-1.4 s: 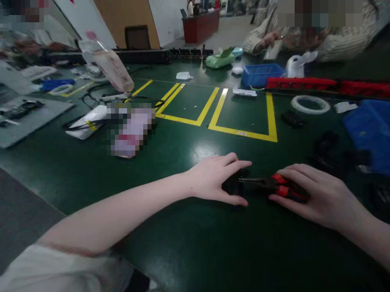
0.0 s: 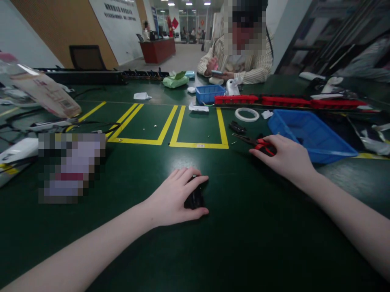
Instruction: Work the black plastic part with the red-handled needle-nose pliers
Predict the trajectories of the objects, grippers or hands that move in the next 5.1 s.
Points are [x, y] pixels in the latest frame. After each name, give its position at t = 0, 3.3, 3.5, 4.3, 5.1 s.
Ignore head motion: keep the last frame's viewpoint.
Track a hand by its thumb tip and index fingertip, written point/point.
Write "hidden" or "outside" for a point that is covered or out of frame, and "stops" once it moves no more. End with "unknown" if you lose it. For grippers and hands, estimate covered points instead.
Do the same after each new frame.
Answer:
red-handled needle-nose pliers: [258, 144] [242, 166] [242, 166] [243, 174] [241, 188]
right hand: [250, 151]/[261, 145] [267, 213]/[255, 189] [246, 179]/[248, 152] [249, 182]/[247, 160] [243, 198]/[244, 177]

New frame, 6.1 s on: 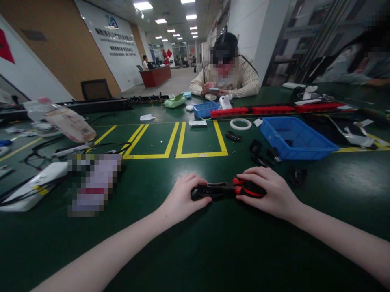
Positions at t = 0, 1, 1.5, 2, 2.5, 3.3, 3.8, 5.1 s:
red-handled needle-nose pliers: [237, 187] [240, 187] [239, 187] [239, 189] [239, 190] [239, 191] [241, 188] [245, 191]
left hand: [209, 199]/[208, 188] [204, 195]/[209, 182] [212, 205]/[210, 179] [213, 209]/[214, 181] [214, 211]/[213, 181] [214, 214]/[213, 180] [216, 217]/[215, 184] [206, 206]/[210, 184]
right hand: [240, 195]/[238, 177] [242, 193]/[241, 178] [242, 194]/[241, 179] [242, 195]/[240, 180] [243, 193]/[239, 181] [242, 196]/[239, 182] [243, 195]/[239, 176] [248, 199]/[242, 179]

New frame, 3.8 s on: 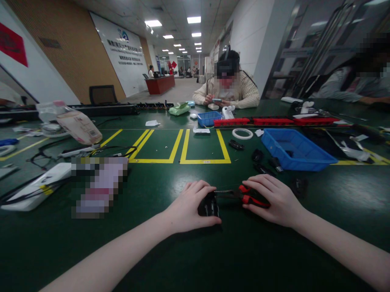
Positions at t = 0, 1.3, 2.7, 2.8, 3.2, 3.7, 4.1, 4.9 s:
left hand: [220, 224]/[219, 191] [210, 212]/[214, 190] stops
right hand: [246, 202]/[243, 184] [252, 206]/[246, 186] [252, 197]/[245, 192] [252, 197]/[245, 191] [252, 198]/[244, 192] stops

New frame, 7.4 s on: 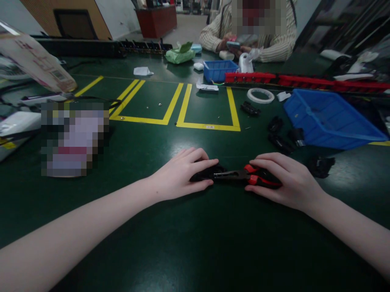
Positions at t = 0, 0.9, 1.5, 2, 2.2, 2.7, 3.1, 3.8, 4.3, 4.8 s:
red-handled needle-nose pliers: [251, 175] [252, 175] [251, 175] [260, 168] stops
black plastic part: [208, 174] [207, 173] [211, 170] [222, 162] stops
left hand: [210, 181]/[219, 163] [211, 181]/[218, 163] [218, 180]/[214, 164] [233, 172]/[218, 162] [233, 169]/[217, 164] [231, 171]/[220, 163] [231, 172]/[226, 161] stops
right hand: [249, 186]/[249, 164] [250, 185]/[252, 167] [247, 188]/[249, 168] [263, 175]/[260, 163] [263, 175]/[259, 163] [262, 176]/[259, 165] [261, 177]/[258, 166] [261, 179]/[259, 166] [264, 181]/[258, 167] [269, 176]/[258, 163]

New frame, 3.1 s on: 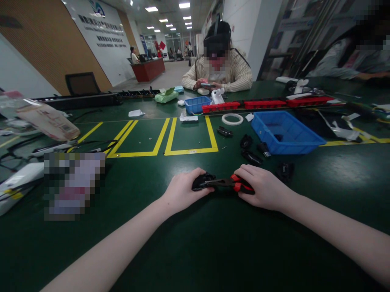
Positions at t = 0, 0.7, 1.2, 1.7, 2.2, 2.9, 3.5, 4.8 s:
right hand: [239, 189]/[235, 180] [237, 191]/[234, 180] [241, 193]/[234, 181] [246, 188]/[234, 177] [246, 186]/[235, 177] [245, 187]/[234, 177] [243, 189]/[234, 178] [238, 192]/[234, 184]

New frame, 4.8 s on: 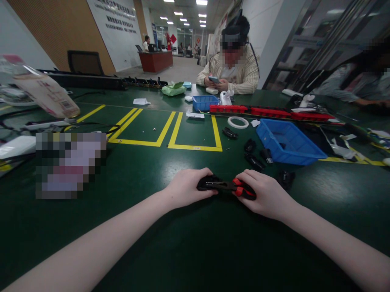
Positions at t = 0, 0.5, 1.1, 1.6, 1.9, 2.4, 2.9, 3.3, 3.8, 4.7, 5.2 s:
red-handled needle-nose pliers: [238, 187] [237, 187] [239, 186] [238, 188] [238, 188] [237, 188] [242, 184] [247, 181] [244, 185] stops
right hand: [239, 193]/[236, 185] [238, 192]/[235, 185] [241, 192]/[237, 183] [242, 193]/[236, 183] [243, 195]/[237, 184] [242, 194]/[236, 182] [245, 192]/[240, 183] [250, 189]/[245, 181] [242, 197]/[243, 180] [239, 196]/[243, 179] [241, 192]/[240, 181]

